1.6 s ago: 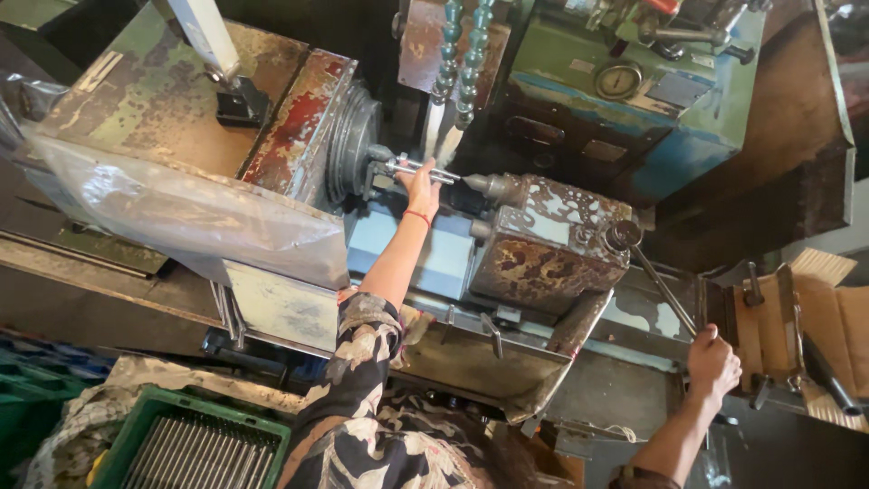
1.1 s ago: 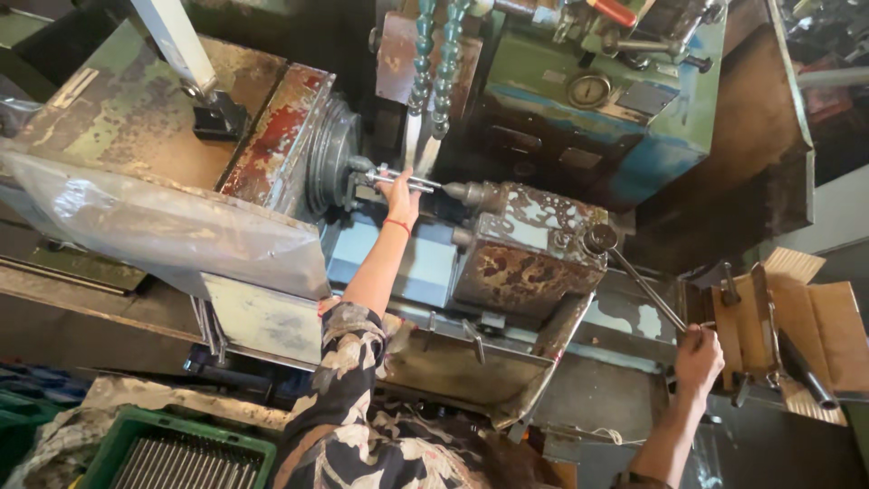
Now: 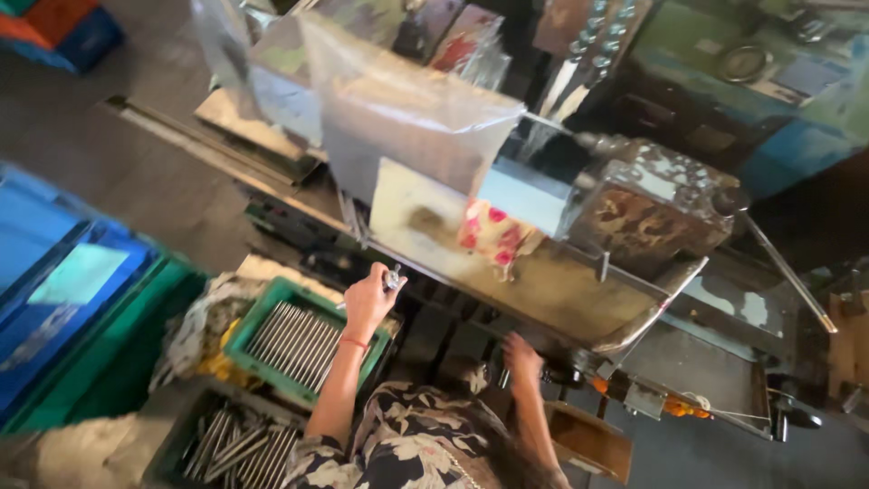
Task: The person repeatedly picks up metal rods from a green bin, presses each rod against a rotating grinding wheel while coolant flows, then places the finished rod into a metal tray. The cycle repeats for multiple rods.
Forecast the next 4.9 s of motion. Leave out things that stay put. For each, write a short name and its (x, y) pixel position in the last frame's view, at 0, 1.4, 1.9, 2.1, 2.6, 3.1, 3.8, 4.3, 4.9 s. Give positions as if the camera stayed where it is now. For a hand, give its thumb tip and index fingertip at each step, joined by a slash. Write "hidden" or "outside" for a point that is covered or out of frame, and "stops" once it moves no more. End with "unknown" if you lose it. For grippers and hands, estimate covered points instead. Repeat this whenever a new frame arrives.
metal rod: (367, 292) (338, 369) (346, 382) stops
metal rod: hidden hidden hidden hidden (228, 452) (355, 387) (392, 407) (380, 408) (395, 414)
ring-shaped metal drive clamp: (392, 278) (340, 288) (434, 355) (439, 365) (422, 374) (382, 361) (413, 393) (411, 368) (418, 395)
left hand: (406, 276)/(389, 276) (348, 354)/(345, 349) (301, 388)/(303, 387) (252, 442)/(250, 429) (248, 444)/(246, 432) (365, 377)/(366, 349) (411, 420)/(406, 391) (419, 378)/(414, 374) (434, 407)/(427, 395)
right hand: (517, 334)/(511, 328) (367, 302)/(365, 300) (454, 365)/(454, 359) (456, 375)/(457, 370) (439, 383)/(440, 375) (410, 371)/(407, 361) (442, 372)/(438, 393) (436, 383)/(440, 377) (445, 426)/(444, 406)

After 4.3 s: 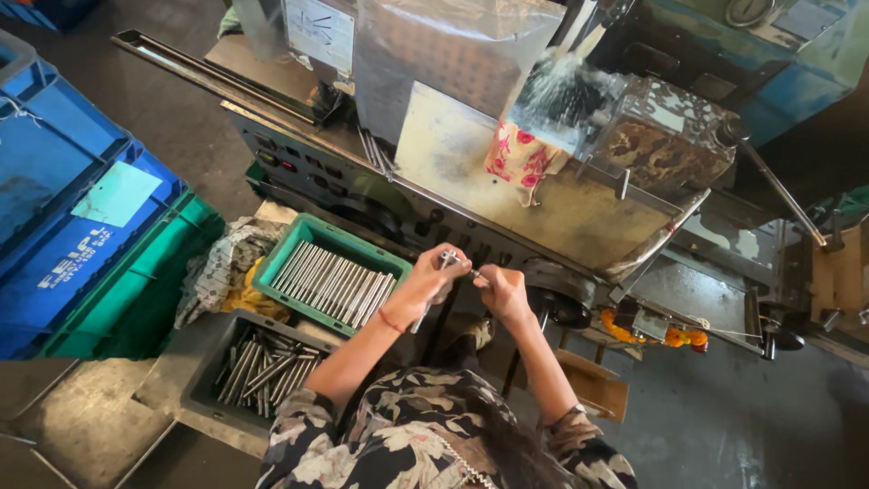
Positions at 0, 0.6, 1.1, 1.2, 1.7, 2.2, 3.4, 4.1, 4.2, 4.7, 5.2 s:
steel tailstock lever: (782, 192) (782, 192) (782, 192) (782, 192) (782, 192) (782, 192) (776, 169) stops
metal rod: (430, 295) (451, 290) (465, 294) (462, 295) (446, 313) (350, 308) (574, 85) (569, 93) stops
ring-shaped metal drive clamp: (456, 262) (469, 276) (488, 257) (488, 259) (469, 276) (336, 287) hidden hidden hidden hidden hidden
left hand: (467, 266)/(461, 264) (487, 281)/(479, 273) (502, 258)/(493, 258) (502, 257)/(493, 257) (465, 269)/(461, 273) (331, 269)/(337, 289) (582, 45)/(574, 51) (576, 51)/(568, 53) (576, 51)/(567, 53) (576, 51)/(567, 49) (577, 51)/(568, 46)
right hand: (477, 279)/(482, 273) (495, 302)/(490, 290) (511, 287)/(504, 299) (509, 285)/(500, 300) (480, 290)/(491, 306) (509, 307)/(522, 322) (817, 185)/(808, 210) (829, 194)/(813, 218) stops

